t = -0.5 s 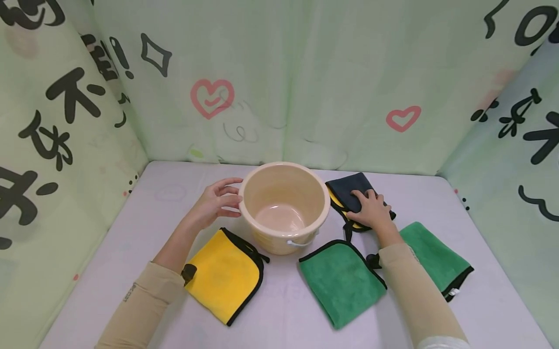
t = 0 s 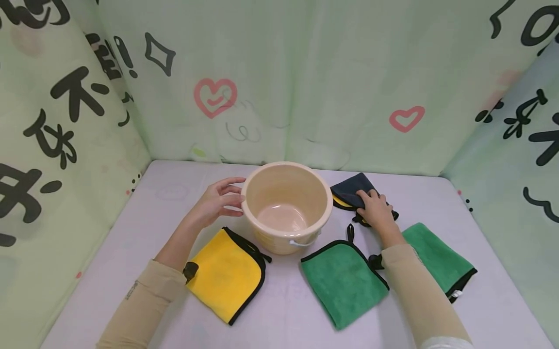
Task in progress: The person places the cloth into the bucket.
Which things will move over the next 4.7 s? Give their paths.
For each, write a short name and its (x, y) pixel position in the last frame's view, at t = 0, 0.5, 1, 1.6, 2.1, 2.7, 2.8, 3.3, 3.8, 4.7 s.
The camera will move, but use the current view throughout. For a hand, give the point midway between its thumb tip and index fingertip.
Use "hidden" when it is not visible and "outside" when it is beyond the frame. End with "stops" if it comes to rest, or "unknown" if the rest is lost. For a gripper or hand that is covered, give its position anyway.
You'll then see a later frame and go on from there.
dark gray cloth with yellow lining: (361, 197) (362, 189) (358, 162) (311, 165) (281, 192) (275, 199) (276, 199) (276, 201) stops
right hand: (363, 200) (370, 189) (369, 166) (326, 172) (295, 193) (286, 207) (284, 207) (279, 209) (281, 217) (282, 218)

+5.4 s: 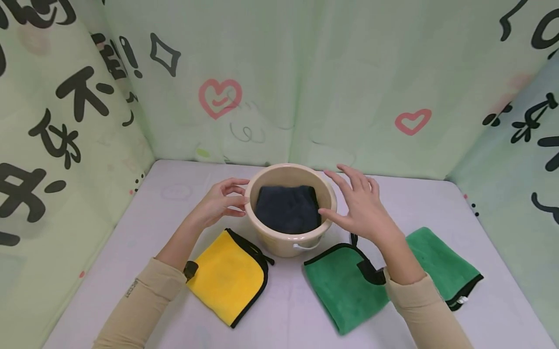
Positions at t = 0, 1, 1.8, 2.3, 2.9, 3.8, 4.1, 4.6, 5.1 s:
green cloth with black trim: (347, 286) (347, 286) (348, 279) (351, 275) (362, 261) (370, 193) (340, 181) (304, 185) (291, 197)
right hand: (331, 193) (335, 278) (337, 282) (339, 280) (352, 261) (364, 197) (336, 187) (299, 191) (284, 203)

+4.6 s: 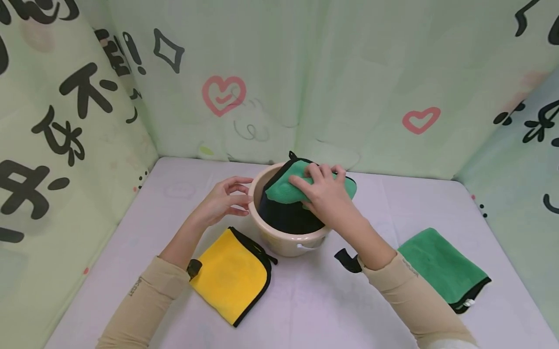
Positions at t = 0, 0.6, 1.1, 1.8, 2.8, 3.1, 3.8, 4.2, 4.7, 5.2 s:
green cloth with black trim: (308, 184) (296, 197) (299, 203) (302, 209) stops
right hand: (304, 190) (288, 203) (288, 212) (290, 221) (326, 195) (373, 199) (430, 239) (431, 259) (427, 262) (433, 262)

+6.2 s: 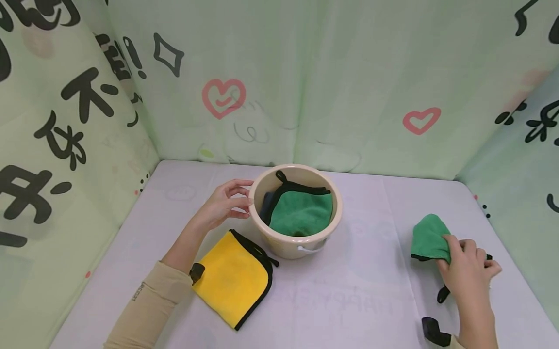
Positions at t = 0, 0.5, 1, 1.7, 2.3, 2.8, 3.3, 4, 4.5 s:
green cloth with black trim: (444, 245) (418, 210) (369, 184) (302, 191) (287, 198) (288, 203) stops
right hand: (445, 245) (421, 214) (375, 189) (306, 197) (288, 205) (288, 214) (290, 216) (349, 164) (345, 186)

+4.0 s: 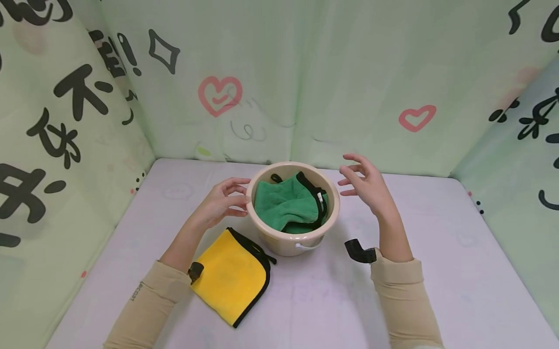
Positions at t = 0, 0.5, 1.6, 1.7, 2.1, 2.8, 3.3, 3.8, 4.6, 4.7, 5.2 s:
yellow cloth with black trim: (230, 276) (230, 276) (230, 276) (230, 276) (230, 276) (230, 276) (233, 274) (234, 268) (207, 228) (200, 219) (223, 190)
left hand: (259, 189) (259, 189) (250, 201) (249, 208) (240, 256) (228, 282) (232, 275) (232, 268) (199, 230) (193, 221) (216, 191)
right hand: (346, 162) (342, 184) (338, 188) stops

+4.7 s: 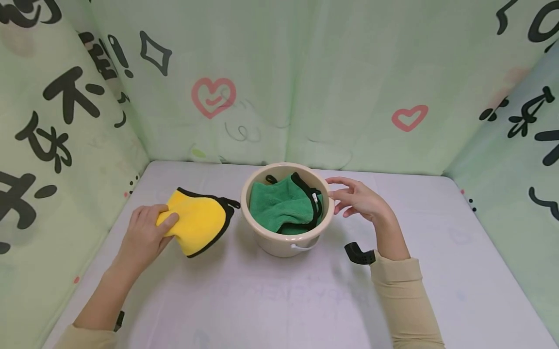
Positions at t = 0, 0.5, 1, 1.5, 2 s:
yellow cloth with black trim: (194, 221) (217, 191) (280, 189) (291, 199) (293, 202)
left hand: (188, 224) (210, 193) (271, 187) (290, 197) (297, 205)

